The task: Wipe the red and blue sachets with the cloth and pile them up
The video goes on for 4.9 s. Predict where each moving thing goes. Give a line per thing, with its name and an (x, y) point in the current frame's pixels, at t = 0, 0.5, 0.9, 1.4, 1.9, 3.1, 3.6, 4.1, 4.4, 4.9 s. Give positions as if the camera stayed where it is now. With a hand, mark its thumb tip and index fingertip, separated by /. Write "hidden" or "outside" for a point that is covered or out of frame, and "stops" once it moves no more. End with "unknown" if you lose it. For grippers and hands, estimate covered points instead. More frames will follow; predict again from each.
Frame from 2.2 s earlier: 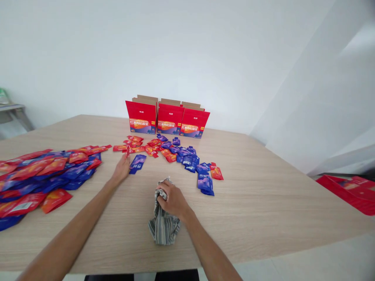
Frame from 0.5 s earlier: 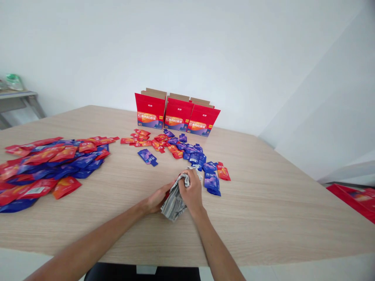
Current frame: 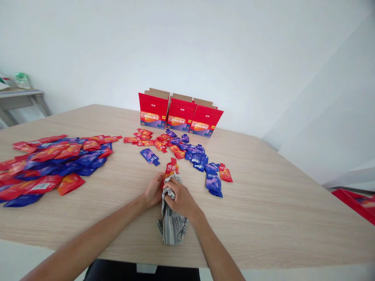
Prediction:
grey striped cloth: (172, 220) (172, 194) (165, 210) (174, 197) (168, 204) (170, 218) stops
left hand: (169, 173)/(174, 175) (167, 170)/(169, 173) (172, 177)/(179, 179) (177, 182)/(186, 187) (171, 174)/(181, 179) (95, 136)/(83, 134) (93, 135)/(81, 136) (134, 146)/(131, 139) (136, 146)/(130, 140) (138, 146)/(130, 144)
right hand: (168, 194)/(163, 193) (183, 180)/(185, 173) (166, 190)/(164, 183) (183, 176)/(181, 176) (173, 183)/(170, 180) (166, 195)/(160, 191) stops

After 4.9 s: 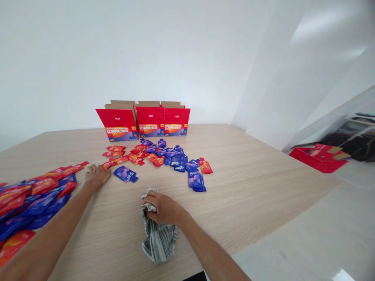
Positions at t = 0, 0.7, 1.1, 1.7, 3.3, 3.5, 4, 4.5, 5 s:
grey striped cloth: (158, 235) (153, 227) (159, 208) (156, 213) (158, 232) (154, 225) (155, 227) (156, 213) (157, 228)
red sachet: (106, 165) (152, 177) (153, 179) (156, 182) (152, 180) (148, 183) (147, 180) (155, 184) (152, 182)
left hand: (110, 169)/(101, 168) (149, 181)/(154, 187) (161, 193)/(164, 194) (157, 188)/(160, 189) (151, 185)/(155, 191) (149, 183)/(154, 183) (149, 183)/(152, 182) (155, 187)/(162, 184) (148, 183)/(153, 175)
right hand: (148, 212)/(141, 208) (151, 202)/(144, 199) (166, 182)/(163, 182) (159, 189)/(154, 187) (152, 206)/(143, 205) (154, 200)/(145, 198) (153, 203)/(143, 200) (160, 193)/(153, 188) (154, 204)/(146, 201)

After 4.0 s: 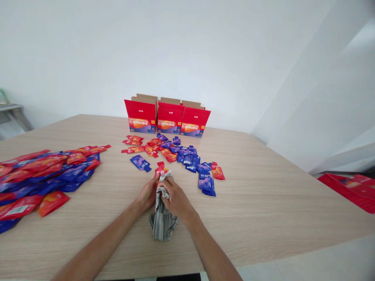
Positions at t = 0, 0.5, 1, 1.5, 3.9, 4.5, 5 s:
grey striped cloth: (163, 216) (165, 204) (164, 219) (166, 226) (164, 224) stops
red sachet: (161, 172) (167, 176) (164, 175) (162, 177) (88, 144) stops
left hand: (162, 175)/(164, 174) (167, 180)/(173, 179) (161, 174)/(165, 168) (159, 173)/(164, 168) unknown
right hand: (164, 194)/(155, 189) (171, 186)/(165, 179) (164, 195)/(157, 190) (161, 201)/(154, 197) stops

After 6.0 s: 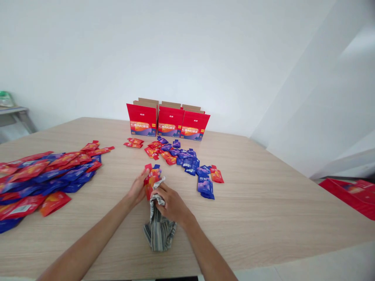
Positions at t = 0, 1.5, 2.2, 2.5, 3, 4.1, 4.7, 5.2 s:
grey striped cloth: (159, 225) (163, 211) (164, 209) (164, 227) (159, 216) (161, 218) (163, 230) (164, 230)
red sachet: (152, 180) (164, 182) (163, 183) (158, 182) (152, 185) (157, 189) (159, 180) (160, 180)
left hand: (150, 170)/(155, 168) (164, 182)/(173, 184) (162, 181)/(172, 184) (158, 177)/(168, 179) (148, 175)/(159, 173) (164, 184)/(170, 183) (158, 176)/(166, 175) (159, 178)/(168, 177)
right hand: (157, 202)/(150, 198) (168, 186)/(165, 182) (169, 185)/(165, 181) (158, 202)/(153, 198) (163, 194)/(157, 191) (162, 194)/(157, 189) (156, 204)/(152, 200) (157, 204)/(153, 201)

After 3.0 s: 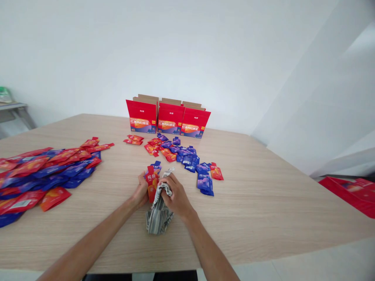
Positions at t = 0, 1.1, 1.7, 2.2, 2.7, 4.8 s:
grey striped cloth: (159, 212) (160, 214) (162, 225) (163, 225) (162, 213) (163, 224)
red sachet: (152, 182) (156, 185) (158, 176) (160, 176) (161, 178) (69, 154)
left hand: (148, 171)/(159, 170) (163, 181)/(170, 180) (158, 173)/(166, 172) (159, 174)/(167, 174) (163, 178)/(171, 180) (160, 174)/(154, 163)
right hand: (162, 190)/(156, 187) (161, 190)/(157, 186) (156, 201)/(152, 196) (156, 200)/(152, 197) (162, 188)/(159, 185) (155, 200)/(151, 196)

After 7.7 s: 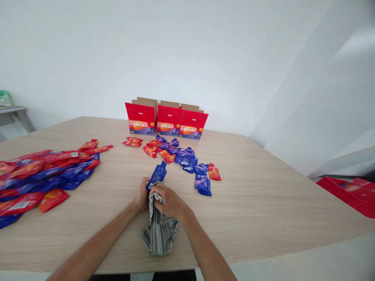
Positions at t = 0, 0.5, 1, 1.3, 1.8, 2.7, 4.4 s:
grey striped cloth: (159, 228) (155, 214) (163, 201) (160, 223) (160, 205) (161, 227) (160, 227)
blue sachet: (157, 176) (150, 173) (162, 185) (161, 174) (161, 174) (160, 175) hidden
left hand: (153, 177)/(158, 182) (154, 175)/(155, 172) (167, 183)/(172, 185) (159, 176)/(168, 178) (165, 183)/(171, 183) (157, 175)/(166, 177) (61, 149)/(50, 147)
right hand: (156, 201)/(149, 198) (160, 191)/(155, 189) (170, 178)/(168, 177) (157, 195)/(153, 192) (167, 182)/(164, 180) (156, 199)/(150, 197) (155, 202)/(148, 198)

